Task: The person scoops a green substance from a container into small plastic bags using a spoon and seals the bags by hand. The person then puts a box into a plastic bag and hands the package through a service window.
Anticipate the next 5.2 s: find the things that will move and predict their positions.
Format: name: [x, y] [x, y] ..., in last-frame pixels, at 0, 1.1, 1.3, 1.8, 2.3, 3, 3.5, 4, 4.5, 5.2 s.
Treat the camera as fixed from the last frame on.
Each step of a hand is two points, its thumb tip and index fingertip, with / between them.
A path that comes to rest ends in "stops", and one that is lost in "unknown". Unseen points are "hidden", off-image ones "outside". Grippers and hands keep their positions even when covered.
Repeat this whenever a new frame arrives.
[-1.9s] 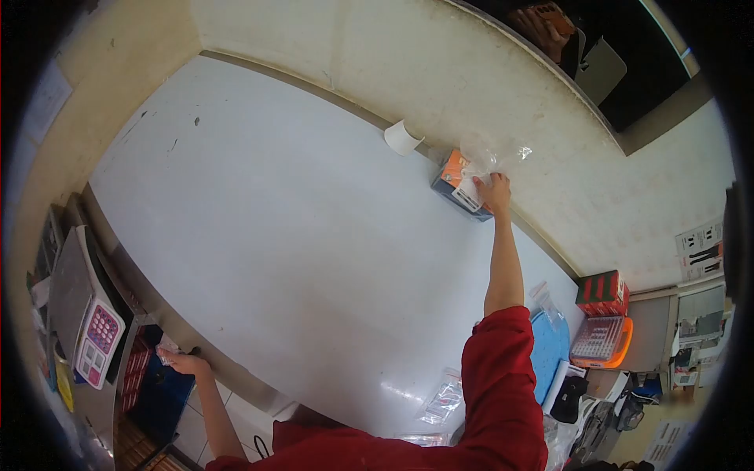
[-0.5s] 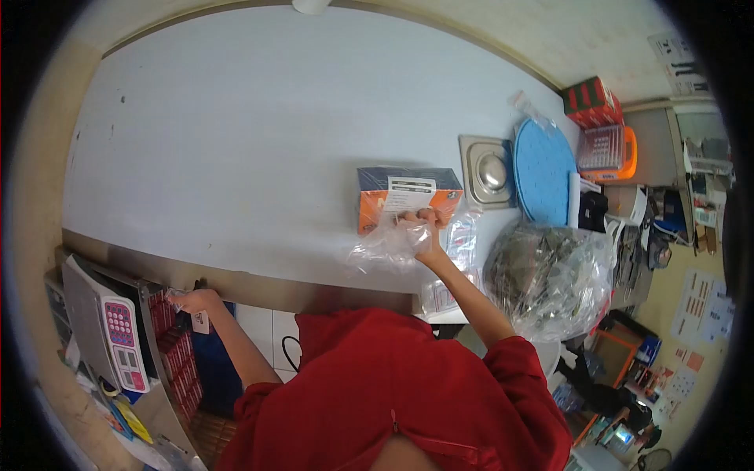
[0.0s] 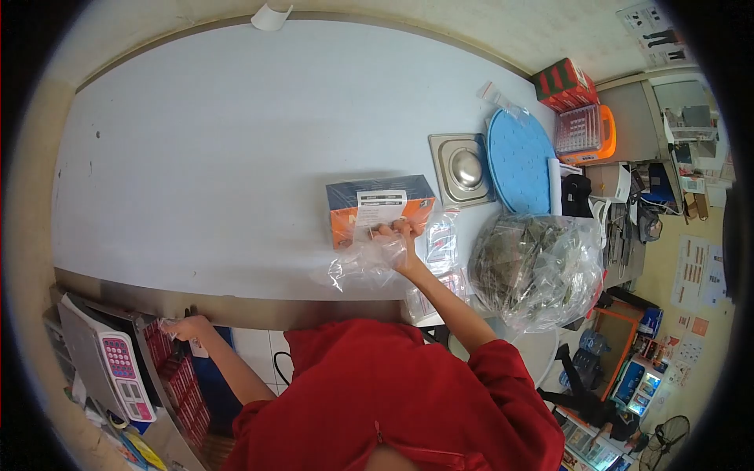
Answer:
orange and navy box in a clear plastic bag: [379, 212] [369, 180] [369, 183] [369, 182] [369, 182] [368, 180] [371, 179] outside hidden hidden
black plastic ladle: [191, 312] [192, 313] [193, 308] [193, 312] [193, 309] [193, 310] [191, 314] [188, 318] [191, 320] [314, 258]
small clear zip bag: [167, 326] [170, 329] [170, 324] [168, 326] [169, 324] [169, 324] [169, 326] [170, 336] [171, 337] [344, 330]
left hand: [159, 326]/[170, 317] [162, 331]/[169, 321] [164, 326]/[169, 319] [162, 329]/[168, 320] [163, 326]/[167, 318] [164, 326]/[169, 319] [164, 326]/[167, 320] [161, 328]/[169, 324] [170, 324]/[167, 320] [353, 340]/[340, 307]
right hand: [372, 246]/[371, 233] [349, 222]/[362, 186] [350, 221]/[366, 187] [357, 221]/[364, 186] [357, 217]/[365, 190] [362, 213]/[367, 197] [369, 211]/[372, 200] outside outside [351, 298]/[330, 278]

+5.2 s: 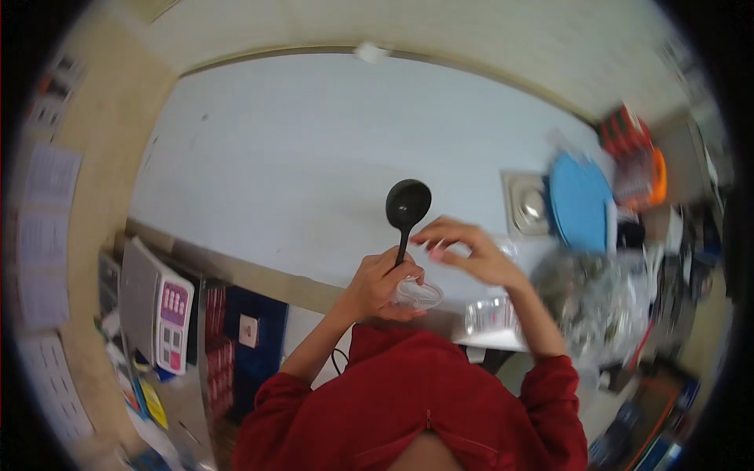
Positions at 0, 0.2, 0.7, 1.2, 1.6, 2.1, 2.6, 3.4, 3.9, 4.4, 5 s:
black plastic ladle: [405, 230] [494, 278] [593, 399] [526, 397] [542, 369] [547, 405] [575, 429] [577, 433] [587, 445] [592, 447] [586, 445]
small clear zip bag: [416, 294] [466, 336] [524, 368] [563, 403] [576, 392] [584, 394] [578, 400] [587, 411] [585, 420] [587, 418] [590, 425]
left hand: [421, 307]/[417, 273] [466, 353]/[477, 325] [517, 381]/[529, 369] [561, 411]/[561, 403] [567, 405]/[580, 389] [578, 403]/[589, 392] [573, 407]/[585, 396] [583, 414]/[591, 409] [572, 419]/[577, 410] [572, 414]/[576, 406] [595, 421]/[596, 420]
right hand: [430, 257]/[417, 241] [483, 309]/[480, 292] [581, 410]/[579, 407] [524, 410]/[523, 405] [537, 376]/[537, 375] [542, 421]/[541, 414] [565, 443]/[572, 437] [580, 429]/[584, 424] [591, 431]/[595, 432] stops

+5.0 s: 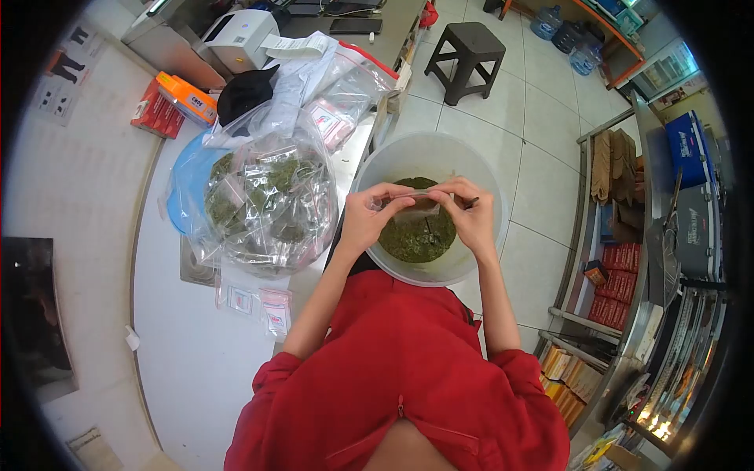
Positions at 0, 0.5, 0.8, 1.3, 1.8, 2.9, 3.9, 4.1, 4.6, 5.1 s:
black plastic ladle: [464, 203] [474, 202] [466, 198] [442, 213] [432, 205] [435, 229] [405, 216] [418, 215] [429, 224] [427, 251]
small clear zip bag: [415, 206] [422, 196] [419, 190] [399, 220] [355, 216] hidden hidden hidden hidden hidden
small clear zip bag: hidden hidden hidden hidden hidden [403, 213] [377, 196] [381, 191] [416, 189] [394, 259]
left hand: [407, 198]/[410, 191] [388, 179]/[383, 159] [395, 182]/[396, 169] [393, 207]/[391, 202] [330, 205]/[330, 200] [397, 219]/[388, 208] [380, 204]/[373, 207] [388, 208]/[381, 209] [398, 213]/[387, 217] [398, 253]/[396, 224]
right hand: [434, 197]/[431, 185] [444, 191]/[444, 186] [441, 180]/[442, 179] [414, 209]/[416, 206] [406, 213]/[392, 203] [405, 216]/[412, 193] [392, 206]/[389, 196] [393, 208]/[392, 201] [415, 196]/[421, 182] [407, 272]/[389, 252]

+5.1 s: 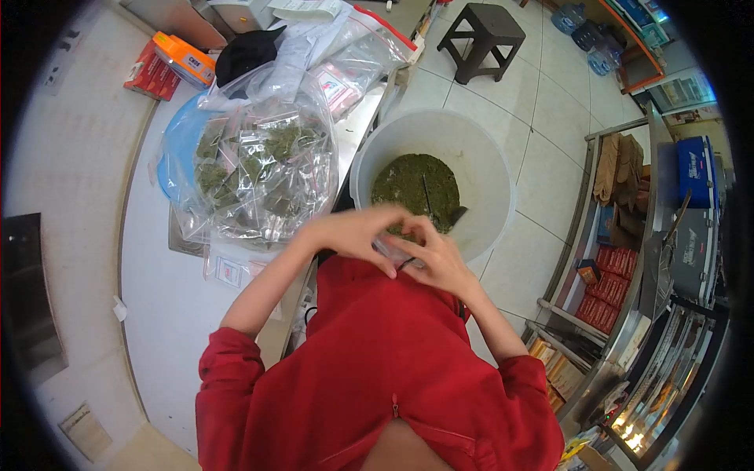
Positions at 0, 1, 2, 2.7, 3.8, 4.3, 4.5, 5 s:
black plastic ladle: [434, 239] [412, 227] [414, 208] [418, 222] [447, 236] [460, 175] [475, 186] [451, 204]
small clear zip bag: [398, 246] [354, 245] [371, 262] [353, 219] [403, 169] [421, 182] [419, 182] [410, 205]
left hand: [405, 241]/[404, 208] [364, 268]/[364, 231] [376, 282]/[382, 246] [371, 235]/[355, 198] [419, 180]/[401, 150] [409, 177]/[413, 160] [396, 170]/[400, 161] [398, 197]/[399, 189]
right hand: [409, 259]/[393, 238] [433, 227]/[426, 224] [416, 213]/[416, 212] [442, 223]/[433, 222] [451, 233]/[446, 222] [434, 173]/[433, 171] [434, 175]/[437, 169] [424, 196]/[426, 194]

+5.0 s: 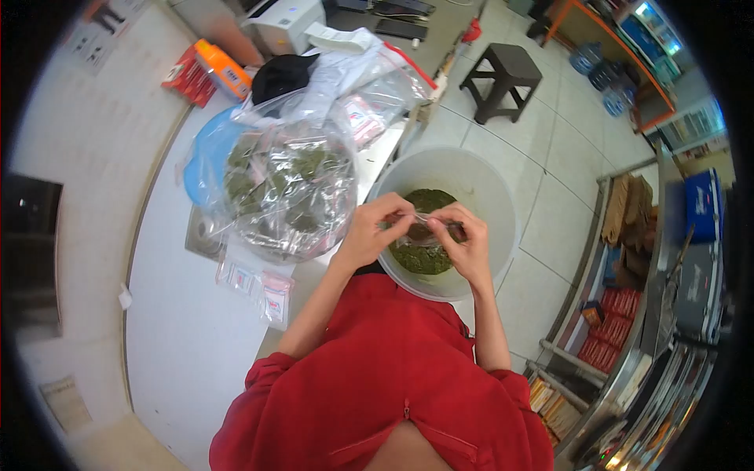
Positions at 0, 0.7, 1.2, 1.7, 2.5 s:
black plastic ladle: [456, 231] [453, 240] [436, 274] [545, 283] [645, 147]
small clear zip bag: [419, 230] [284, 205] hidden hidden hidden
pack of small zip bags with pink edging: [276, 299] [276, 299] [276, 299] [276, 294] [619, 157]
left hand: [409, 221]/[410, 214] [275, 203]/[261, 195] [292, 307]/[249, 291] [289, 300]/[264, 306] [620, 180]/[616, 162]
right hand: [432, 222]/[434, 221] [433, 241]/[432, 240] [436, 266]/[431, 264] [534, 270]/[534, 272] [632, 153]/[636, 145]

